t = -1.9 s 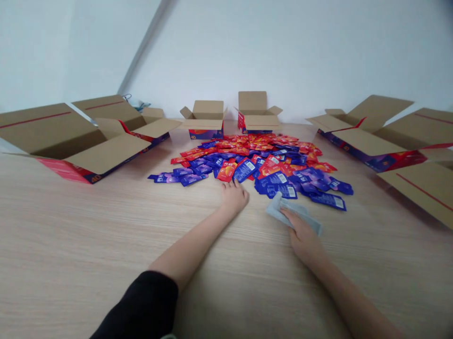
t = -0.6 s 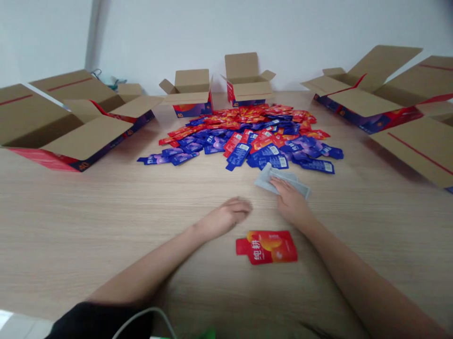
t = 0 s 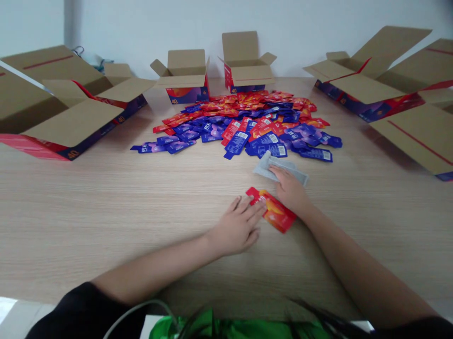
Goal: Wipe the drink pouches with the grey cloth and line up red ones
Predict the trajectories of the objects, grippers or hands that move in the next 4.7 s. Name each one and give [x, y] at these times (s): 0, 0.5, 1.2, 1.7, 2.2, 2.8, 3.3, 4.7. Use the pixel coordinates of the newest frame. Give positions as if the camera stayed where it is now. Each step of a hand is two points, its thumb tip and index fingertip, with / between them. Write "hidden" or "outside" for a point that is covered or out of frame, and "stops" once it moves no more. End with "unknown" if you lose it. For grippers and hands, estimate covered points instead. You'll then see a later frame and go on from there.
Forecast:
grey cloth: [280, 170] [251, 190] [251, 187] [262, 181] [285, 145] [297, 108] [329, 113] [331, 115]
red drink pouch: [273, 211] [226, 197] [264, 176] [240, 189] [248, 163] [248, 154] [249, 155] [258, 136]
blue drink pouch: [316, 154] [316, 154] [316, 154] [316, 154] [316, 154] [316, 154] [316, 154] [286, 150]
left hand: [260, 236]/[268, 213] [252, 220]/[247, 203] [250, 219]/[246, 196] [251, 220]/[246, 193] [246, 192]/[241, 173] [237, 177]/[242, 163] [239, 173]/[243, 153] [247, 143]/[246, 142]
right hand: [279, 183]/[267, 168] [259, 201]/[242, 181] [256, 203]/[241, 184] [265, 202]/[248, 182] [294, 150]/[282, 133] [304, 116]/[298, 106] [314, 118]/[319, 113] [290, 158]/[287, 151]

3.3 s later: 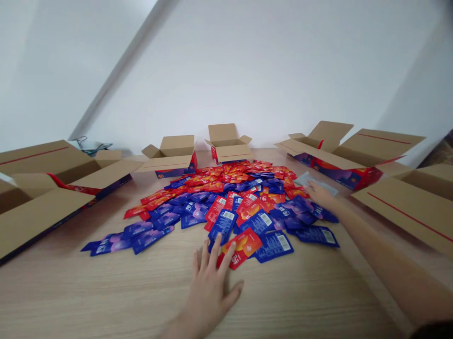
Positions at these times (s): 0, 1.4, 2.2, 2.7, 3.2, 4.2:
red drink pouch: [243, 247] [250, 215] [221, 292] [183, 305] [186, 289] outside
blue drink pouch: [316, 235] [285, 235] [307, 246] stops
left hand: [232, 276]/[234, 244] [238, 223]/[238, 221] [205, 278]/[222, 267] [188, 307]/[200, 318] [194, 321]/[197, 334] [212, 327]/outside
right hand: [302, 188]/[305, 183] [293, 241]/[286, 230] [235, 271]/[227, 268] [184, 330]/[194, 307] [186, 312]/[194, 309] [204, 292]/[202, 307]

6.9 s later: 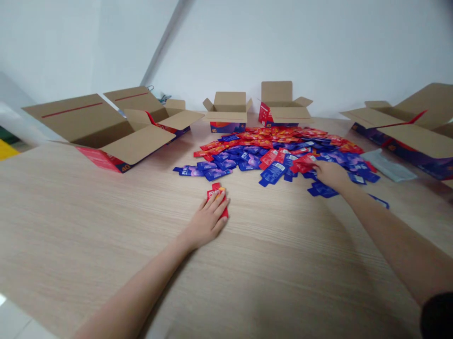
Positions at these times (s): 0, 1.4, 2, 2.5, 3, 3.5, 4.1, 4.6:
red drink pouch: [304, 165] [228, 204] [233, 204] [234, 204] [231, 204] [231, 204] [228, 205] [227, 198]
red drink pouch: hidden [307, 167] [307, 167] [314, 153] [266, 213] [264, 224] [242, 203] [244, 202]
left hand: [227, 220]/[230, 201] [228, 218]/[235, 200] [230, 221]/[240, 209] [230, 221]/[240, 209] [271, 195]/[272, 206] [255, 204]/[262, 227] [223, 216]/[230, 204] [240, 220]/[248, 203]
right hand: [316, 168]/[311, 165] [232, 204]/[228, 190] [318, 170]/[307, 157] [323, 150]/[318, 150] [283, 212]/[276, 219] [280, 231]/[258, 224] [241, 220]/[233, 210] [305, 172]/[293, 162]

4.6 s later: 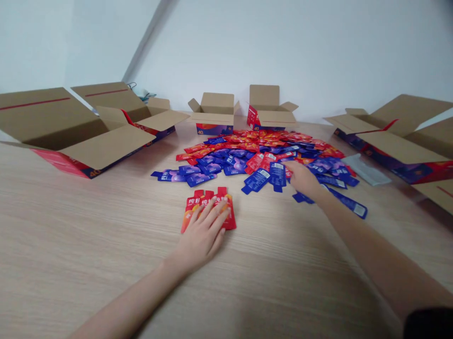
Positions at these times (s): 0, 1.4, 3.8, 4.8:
red drink pouch: [206, 207] [204, 216] stops
red drink pouch: [289, 171] [274, 234] [235, 206] [235, 206]
red drink pouch: [267, 163] [267, 163] [270, 169] [258, 239]
left hand: [221, 231]/[229, 212] [256, 211]/[257, 233] [239, 238]/[250, 217] [256, 217]/[259, 231]
right hand: [289, 177]/[278, 166] [280, 243]/[273, 236] [265, 161]/[277, 152] [284, 266]/[260, 263]

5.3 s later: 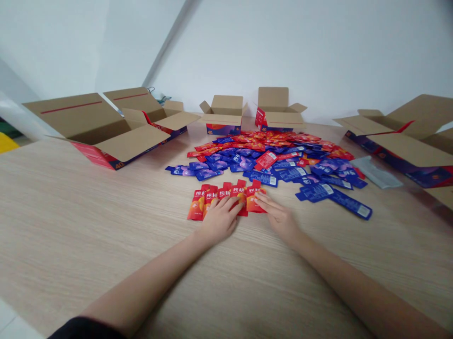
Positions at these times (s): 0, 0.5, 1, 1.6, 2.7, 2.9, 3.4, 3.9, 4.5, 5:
red drink pouch: [256, 199] [250, 206] [247, 204] [248, 204] [252, 198] [252, 198] [250, 202] [248, 199] [245, 201] [248, 196]
red drink pouch: [265, 161] [265, 161] [265, 161] [264, 161] [269, 221] [271, 221] [265, 204] [264, 204] [262, 202] [266, 200]
red drink pouch: hidden hidden hidden hidden [290, 155] [290, 155] [290, 155] [290, 155] [284, 152] [289, 180]
left hand: [236, 216]/[244, 205] [237, 224]/[242, 210] [241, 226]/[243, 207] [254, 236]/[261, 214] [267, 203]/[268, 211] [263, 202]/[268, 222] [252, 223]/[255, 209] [259, 227]/[268, 209] [267, 242]/[275, 219] [279, 200]/[273, 194]
right hand: [268, 209]/[252, 201] [267, 218]/[244, 208] [256, 216]/[246, 198] [274, 163]/[263, 155] [278, 244]/[263, 235] [290, 232]/[271, 222] [272, 217]/[258, 211] [281, 186]/[273, 185] [289, 152]/[287, 155] [299, 178]/[300, 183]

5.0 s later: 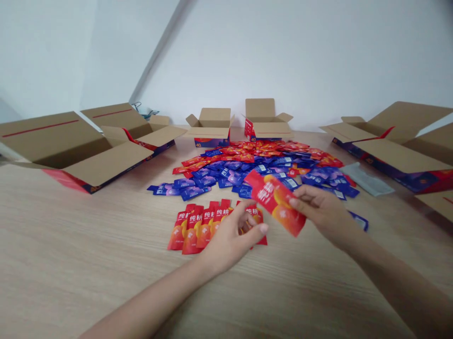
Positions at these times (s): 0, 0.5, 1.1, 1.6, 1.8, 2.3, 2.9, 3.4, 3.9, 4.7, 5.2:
red drink pouch: [241, 212] [241, 212] [237, 221] [237, 222] [235, 223] [231, 223] [231, 223] [238, 228] stops
red drink pouch: [256, 222] [256, 222] [254, 220] [254, 218] [253, 209] [249, 209] [248, 209] [252, 223] [252, 223] [252, 223] [252, 217]
red drink pouch: [277, 202] [286, 288] [269, 223] [273, 226] [274, 225] [268, 221] stops
red drink pouch: hidden hidden hidden hidden hidden hidden [350, 165] [357, 243] [326, 296] [296, 277] [290, 219]
left hand: [267, 228]/[262, 218] [277, 242]/[271, 271] [259, 261]/[263, 240] [267, 247]/[272, 227] [275, 226]/[276, 210] [272, 228]/[270, 210] [270, 230]/[269, 210] [307, 225]/[310, 231] outside [303, 263]/[306, 315] [268, 241]/[274, 230]
right hand: [288, 198]/[290, 204] [304, 312]/[278, 289] [278, 237]/[262, 230] [292, 229]/[280, 226] [324, 210]/[314, 209] [339, 177]/[341, 173] [346, 165]/[349, 162] [363, 203]/[341, 180] [310, 235]/[308, 214] [321, 302]/[295, 288] [314, 240]/[295, 229]

